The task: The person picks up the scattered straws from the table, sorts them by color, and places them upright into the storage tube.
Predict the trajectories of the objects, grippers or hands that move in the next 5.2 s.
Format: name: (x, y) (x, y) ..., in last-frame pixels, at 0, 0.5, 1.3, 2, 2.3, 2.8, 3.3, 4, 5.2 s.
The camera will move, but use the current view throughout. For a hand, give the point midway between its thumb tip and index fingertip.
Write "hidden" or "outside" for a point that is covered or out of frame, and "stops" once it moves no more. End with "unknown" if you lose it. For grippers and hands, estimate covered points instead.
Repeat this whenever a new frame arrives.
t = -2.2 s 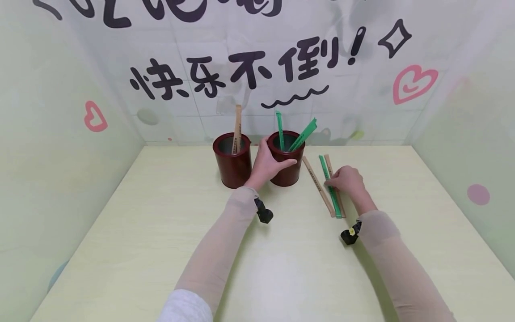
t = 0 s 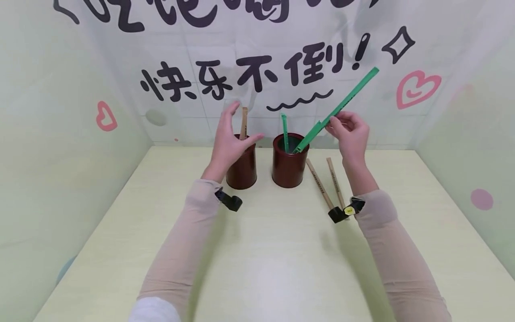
green wrapped straw: (338, 109) (316, 127) stops
brown paper-wrapped straw: (321, 188) (321, 188) (321, 188) (321, 188) (321, 188) (322, 192) (322, 191) (324, 170) (322, 109)
left hand: (244, 118) (227, 124) (222, 141) (226, 145) stops
right hand: (325, 117) (312, 122) (327, 141) (323, 157) (320, 168) (315, 185) (311, 187) (316, 164) (311, 115)

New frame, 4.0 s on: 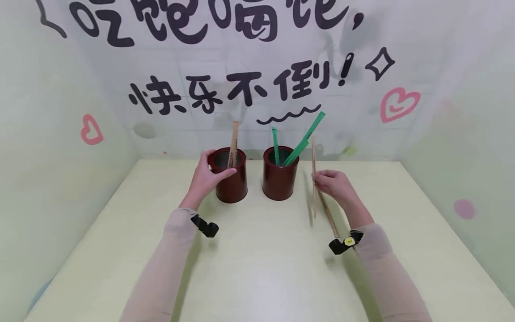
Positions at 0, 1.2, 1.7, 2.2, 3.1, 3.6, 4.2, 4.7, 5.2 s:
brown paper-wrapped straw: (314, 181) (310, 123) (279, 118) (259, 128) (238, 163) stops
right hand: (306, 175) (300, 129) (266, 128) (247, 135) (259, 136) (282, 140) (316, 153) (320, 167) (317, 191)

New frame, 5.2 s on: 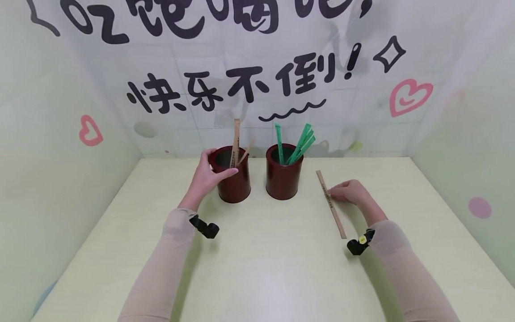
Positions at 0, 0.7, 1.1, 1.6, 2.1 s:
brown paper-wrapped straw: (331, 203) (332, 204) (335, 191) (335, 172) (296, 142)
right hand: (322, 191) (319, 196) (322, 180) (324, 160) (288, 134)

